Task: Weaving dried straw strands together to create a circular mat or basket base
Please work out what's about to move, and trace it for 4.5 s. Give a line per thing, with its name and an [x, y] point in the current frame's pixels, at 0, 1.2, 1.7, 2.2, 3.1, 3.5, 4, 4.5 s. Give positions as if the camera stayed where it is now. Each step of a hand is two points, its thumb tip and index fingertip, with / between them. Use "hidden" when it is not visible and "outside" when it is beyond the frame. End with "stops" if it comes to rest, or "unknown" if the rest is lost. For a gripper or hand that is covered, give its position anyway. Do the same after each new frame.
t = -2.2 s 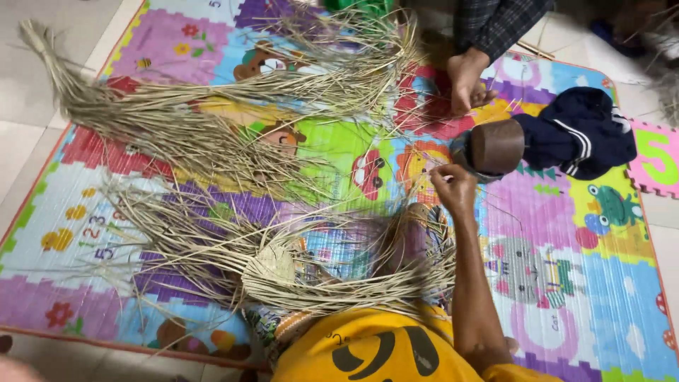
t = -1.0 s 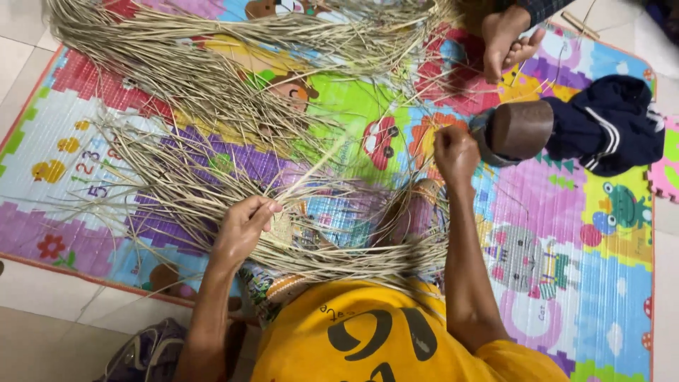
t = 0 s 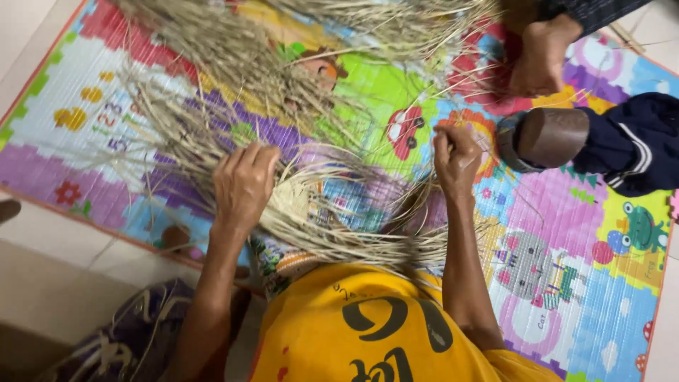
long dried straw strand: [355, 143] [332, 148] [346, 132] [336, 232] [282, 139] [245, 146] [248, 147] [313, 146]
left hand: [278, 156]/[276, 156] [313, 149]/[311, 153] [214, 128]/[218, 125] unknown
right hand: [437, 137]/[429, 132] [344, 157]/[339, 147] [463, 138]/[454, 143] [673, 215]/[652, 209] [319, 154]/[312, 166] [326, 176]/[317, 183] [372, 164]/[370, 170] [392, 137]/[394, 121]

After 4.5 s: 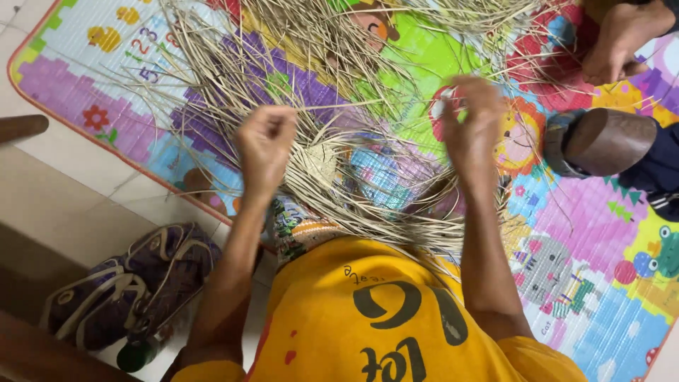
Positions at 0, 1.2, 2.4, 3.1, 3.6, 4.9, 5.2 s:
long dried straw strand: [355, 104] [243, 142] [304, 154] [290, 172] hidden hidden hidden
left hand: [284, 113]/[287, 108] [145, 163]/[168, 180] [292, 171]/[289, 167] [293, 178]/[290, 174] [293, 175]/[292, 169] [299, 180]/[300, 179] [300, 180]/[298, 177]
right hand: [443, 109]/[452, 90] [318, 149]/[316, 150] [323, 139]/[323, 139] [294, 168]/[288, 168] [298, 178]/[298, 176] [293, 155]/[305, 154] [302, 175]/[305, 172]

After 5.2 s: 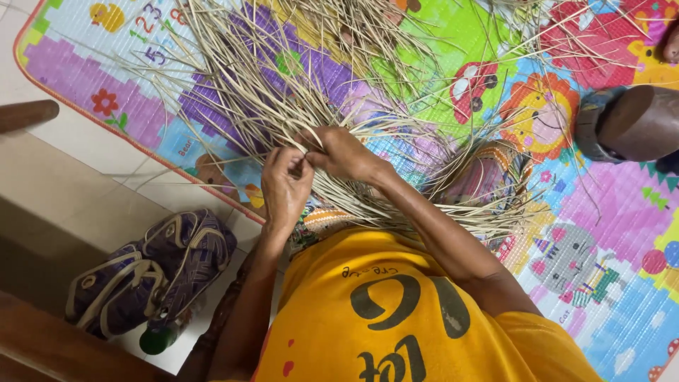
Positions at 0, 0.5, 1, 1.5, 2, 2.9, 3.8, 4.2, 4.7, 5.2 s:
left hand: [307, 163]/[304, 160] [307, 160]/[308, 160] [311, 158]/[312, 159] [314, 157]/[313, 160] [319, 156]/[320, 152] [311, 154]/[315, 159] [316, 155]/[316, 161] [317, 153]/[318, 161] [322, 158]/[319, 160] [317, 154]/[320, 148]
right hand: [308, 159]/[311, 156] [314, 167]/[318, 164] [328, 153]/[331, 147] [323, 173]/[331, 171] [310, 144]/[320, 156] [323, 166]/[320, 159] [330, 183]/[338, 177] [331, 168]/[337, 156] [326, 164]/[337, 165] [314, 144]/[324, 135]

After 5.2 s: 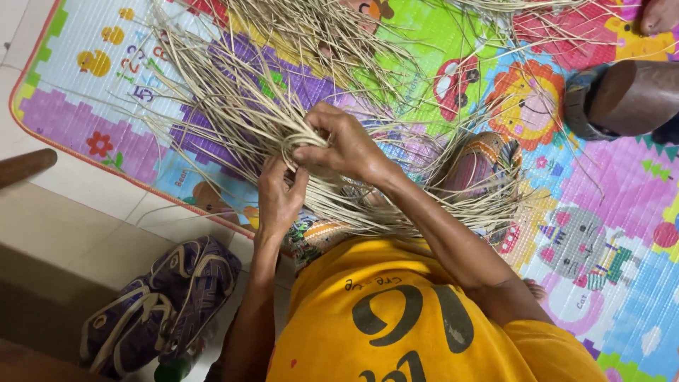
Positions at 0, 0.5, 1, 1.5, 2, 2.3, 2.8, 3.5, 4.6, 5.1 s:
round woven straw base with long loose ends: [321, 180] [309, 181] [304, 173] [310, 170] [316, 168] [312, 165] [316, 166] [294, 180] [301, 179] [295, 177]
left hand: [302, 168]/[304, 161] [293, 163]/[295, 171] [277, 167]/[284, 159] [285, 162]/[290, 170] [287, 156]/[292, 172] [286, 147]/[286, 172] [295, 149]/[290, 172] [130, 160]/[159, 171] [260, 165]/[248, 191] [258, 165]/[255, 184]
right hand: [297, 158]/[306, 148] [305, 173]/[306, 164] [302, 189]/[302, 182] [352, 143]/[354, 136] [369, 169]/[397, 105] [308, 198]/[311, 159] [306, 193]/[321, 191] [317, 145]/[314, 137] [351, 113]/[342, 95] [360, 145]/[353, 148]

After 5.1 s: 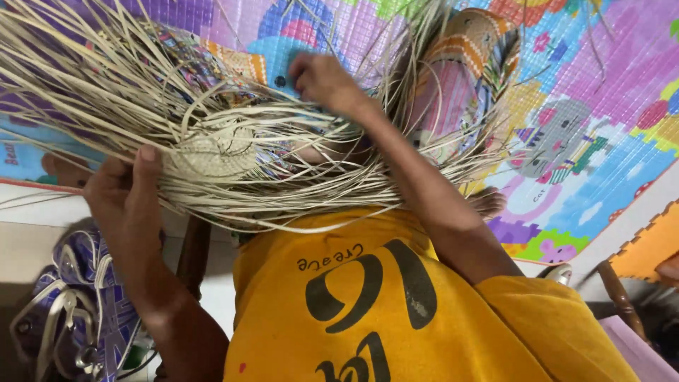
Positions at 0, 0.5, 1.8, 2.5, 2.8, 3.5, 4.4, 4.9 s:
long dried straw strand: hidden hidden outside [521, 5] [283, 111] [285, 92] [225, 144] [254, 85]
left hand: [146, 152]/[151, 181] [153, 153]/[151, 186] [70, 174]/[95, 185] [184, 170]/[174, 164] [279, 138]/[288, 103] [263, 149]/[280, 146] outside [164, 115]/[73, 77]
right hand: [304, 76]/[295, 83] [348, 20]/[349, 5] outside [622, 40]/[619, 22] [279, 116]/[273, 109] [322, 71]/[313, 62] [350, 41]/[337, 45] [318, 63]/[310, 73]

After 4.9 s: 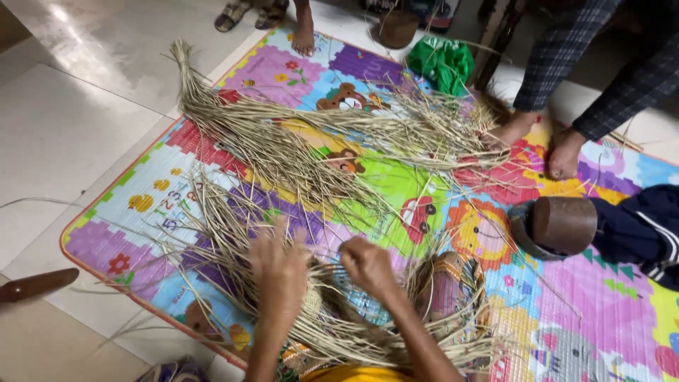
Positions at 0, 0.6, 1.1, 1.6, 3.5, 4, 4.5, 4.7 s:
long dried straw strand: [324, 246] [341, 240] [252, 264] [317, 238] [353, 246] [365, 262] [351, 262] [325, 281]
left hand: [286, 250]/[272, 224] [249, 275]/[268, 273] unknown
right hand: [355, 246]/[351, 251] [398, 212]/[392, 212] [458, 241]/[454, 246] [401, 244]/[393, 239] [462, 186]/[452, 184] [471, 189]/[462, 188] [468, 198]/[461, 196] [433, 200]/[448, 197]

